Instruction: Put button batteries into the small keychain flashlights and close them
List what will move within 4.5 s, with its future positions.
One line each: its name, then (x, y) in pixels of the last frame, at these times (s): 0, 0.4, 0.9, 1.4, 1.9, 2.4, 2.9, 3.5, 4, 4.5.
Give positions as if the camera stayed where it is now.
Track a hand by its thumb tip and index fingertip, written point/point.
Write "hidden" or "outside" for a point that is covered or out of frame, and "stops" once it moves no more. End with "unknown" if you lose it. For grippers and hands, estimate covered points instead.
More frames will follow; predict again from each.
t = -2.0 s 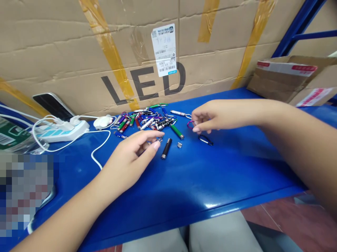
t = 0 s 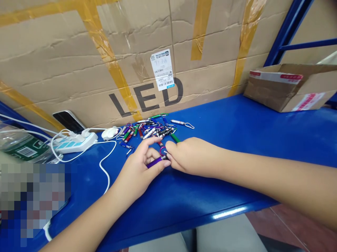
purple keychain flashlight: (155, 162) (149, 158) (155, 163) (146, 151) (141, 140) (141, 145) stops
purple carabiner clip: (163, 152) (162, 158) (163, 153) (158, 145) (143, 129) hidden hidden hidden hidden hidden
silver keychain flashlight: (177, 122) (177, 122) (177, 122) (177, 122) (178, 122) (181, 120) (162, 151) (149, 151) (148, 156) (152, 149)
silver carabiner clip: (190, 126) (190, 126) (190, 126) (190, 126) (187, 126) (187, 120) (160, 140) (165, 143) (160, 149) (161, 145)
left hand: (168, 161)/(162, 141) (160, 158)/(159, 139) (164, 162)/(164, 142) (158, 150)/(153, 137) (147, 147)/(140, 129) (145, 143)/(142, 131) (166, 158)/(162, 135) (156, 148)/(161, 141) (159, 149)/(160, 154) (158, 147)/(159, 154)
right hand: (169, 157)/(174, 153) (169, 161)/(170, 160) (168, 158)/(171, 158) (166, 148)/(170, 147) (187, 126)/(190, 125) (184, 118)/(186, 122) (162, 136)/(166, 141) (165, 146)/(165, 147) (164, 154)/(161, 149) (167, 144)/(160, 144)

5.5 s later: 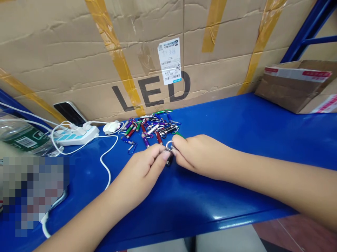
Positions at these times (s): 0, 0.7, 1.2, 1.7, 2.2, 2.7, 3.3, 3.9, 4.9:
silver keychain flashlight: (162, 153) (173, 162) (159, 154) (167, 151) (168, 154) (163, 149) (161, 149) (160, 151) (160, 153)
silver carabiner clip: (170, 146) (177, 127) (181, 161) stops
small stack of button batteries: (184, 152) (184, 152) (184, 152) (184, 152) (184, 152) (184, 152) (179, 148) (171, 143) hidden
left hand: (169, 151)/(169, 161) (174, 164)/(175, 169) (165, 157)/(168, 151) (170, 154)/(168, 153) (169, 148)/(176, 166) (169, 149)/(172, 148) (167, 149)/(172, 145) (170, 151)/(171, 145) (170, 154)/(172, 150)
right hand: (174, 151)/(177, 149) (177, 136)/(184, 142) (171, 149)/(183, 157) (171, 149)/(186, 158) (176, 149)/(180, 154) (192, 144)/(198, 147) (182, 146)/(188, 147) (175, 144)/(178, 148) (171, 151)/(182, 156)

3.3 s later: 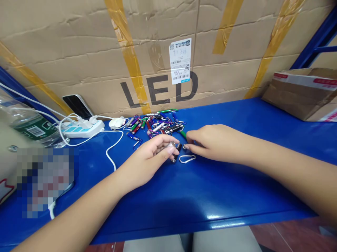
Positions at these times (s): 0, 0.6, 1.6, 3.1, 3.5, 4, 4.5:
silver keychain flashlight: (168, 146) (167, 148) (167, 149) (166, 147) (168, 150) (173, 147) (176, 147)
small stack of button batteries: (184, 147) (180, 141) hidden hidden hidden hidden hidden
left hand: (175, 146)/(179, 143) (177, 148)/(177, 143) (177, 151)/(179, 148) (171, 150)/(175, 145) (178, 151)/(178, 143) (180, 150)/(178, 141) (181, 150)/(181, 140)
right hand: (188, 145)/(193, 146) (183, 142)/(184, 146) (178, 148)/(188, 154) (177, 142)/(184, 155) (177, 141)/(185, 154) (173, 135)/(183, 147) (174, 135)/(172, 151)

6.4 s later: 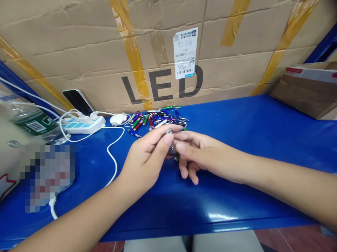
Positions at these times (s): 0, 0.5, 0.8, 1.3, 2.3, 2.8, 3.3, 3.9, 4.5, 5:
silver keychain flashlight: (171, 141) (171, 141) (172, 141) (173, 149) (175, 138) (177, 135) (181, 138) (171, 127) (174, 138) (175, 137)
left hand: (174, 135)/(181, 128) (168, 128)/(175, 124) (165, 128)/(174, 124) (162, 131)/(177, 135) (160, 134)/(173, 127) (161, 131)/(175, 122) (171, 141)/(185, 132) (159, 121)/(167, 117) (163, 127)/(170, 126) (161, 131)/(173, 127)
right hand: (170, 144)/(167, 144) (167, 157)/(172, 157) (172, 151)/(182, 162) (177, 156)/(174, 172) (181, 130)/(191, 150) (179, 128)/(185, 149) (183, 126)/(188, 150) (183, 134)/(191, 140) (183, 151)/(191, 156) (188, 144)/(199, 161)

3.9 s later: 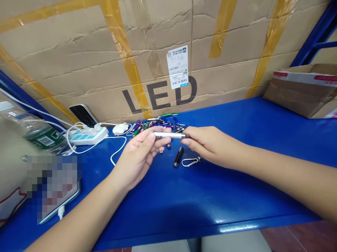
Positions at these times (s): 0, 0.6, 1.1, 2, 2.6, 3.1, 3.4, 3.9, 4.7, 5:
silver keychain flashlight: (168, 135) (172, 145) (172, 145) (173, 144) (171, 143) (159, 148) (152, 152) stops
left hand: (157, 131)/(164, 127) (160, 136)/(167, 135) (159, 140)/(169, 135) (160, 143)/(172, 137) (165, 146)/(171, 135) (158, 135)/(163, 140) (161, 136)/(167, 138) (159, 134)/(168, 132) (155, 128)/(166, 144) (151, 127)/(171, 137)
right hand: (180, 141)/(188, 146) (181, 157)/(190, 161) (183, 151)/(195, 166) (184, 143)/(202, 160) (182, 142)/(197, 161) (178, 139)/(181, 153) (184, 127)/(181, 140) (203, 103)/(168, 131) (202, 103)/(171, 131) (203, 102)/(173, 135)

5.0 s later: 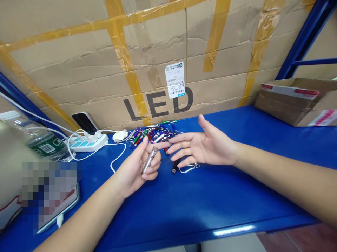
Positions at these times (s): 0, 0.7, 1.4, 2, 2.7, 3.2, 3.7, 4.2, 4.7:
silver keychain flashlight: (149, 160) (151, 162) (157, 156) (163, 159) (166, 168) (165, 166) (163, 166) (165, 165) (167, 170)
silver carabiner clip: (187, 168) (187, 168) (187, 152) (175, 157) (177, 174) (179, 173) (179, 171) (177, 166) (175, 157)
left hand: (150, 135)/(169, 145) (158, 138)/(173, 147) (169, 151)/(174, 150) (174, 155)/(173, 163) (179, 168)/(174, 178) (180, 166)/(171, 176) (178, 166)/(170, 174) (181, 164)/(172, 167) (180, 171)/(170, 159)
right hand: (197, 113)/(171, 143) (193, 175)/(191, 165) (188, 155)/(188, 157) (181, 160)/(180, 163) (177, 171)/(184, 168) (178, 173)/(181, 166) (180, 171)/(183, 167) (179, 168)/(182, 164) (178, 163)/(183, 162)

